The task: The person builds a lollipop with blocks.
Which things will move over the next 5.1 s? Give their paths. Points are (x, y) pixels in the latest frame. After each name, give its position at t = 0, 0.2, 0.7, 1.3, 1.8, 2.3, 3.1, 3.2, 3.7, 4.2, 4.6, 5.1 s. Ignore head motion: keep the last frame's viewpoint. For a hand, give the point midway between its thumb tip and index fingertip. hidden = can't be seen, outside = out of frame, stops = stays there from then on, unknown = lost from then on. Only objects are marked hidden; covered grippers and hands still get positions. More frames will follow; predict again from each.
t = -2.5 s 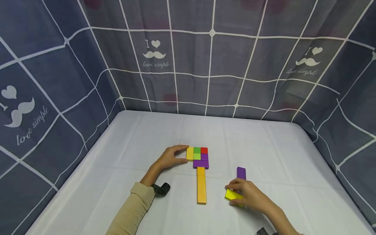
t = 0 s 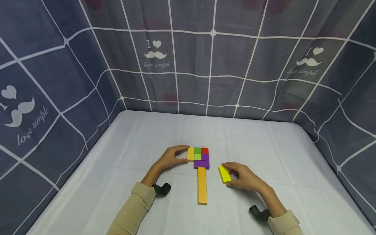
bright yellow rectangular block: (225, 174) (225, 171) (214, 155) stops
purple rectangular block: (242, 176) (242, 176) (242, 176) (242, 176) (242, 176) (242, 176) (242, 176) (242, 175) (231, 160) (228, 159) (227, 158) (226, 149)
right hand: (223, 176) (224, 173) (213, 157) (213, 157) (213, 157) (213, 157) (241, 175) (241, 177) (229, 163) (229, 161) (232, 160) (230, 151)

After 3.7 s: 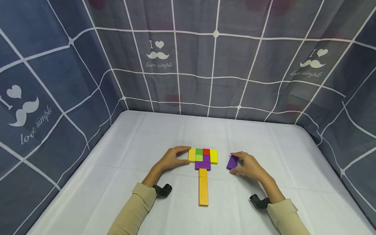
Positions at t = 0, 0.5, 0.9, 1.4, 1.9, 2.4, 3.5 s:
purple rectangular block: (233, 163) (230, 161) (229, 159) (229, 151) (212, 140) (206, 145) (202, 145)
right hand: (231, 165) (231, 162) (233, 162) (231, 153) (215, 141) (208, 145) (206, 146)

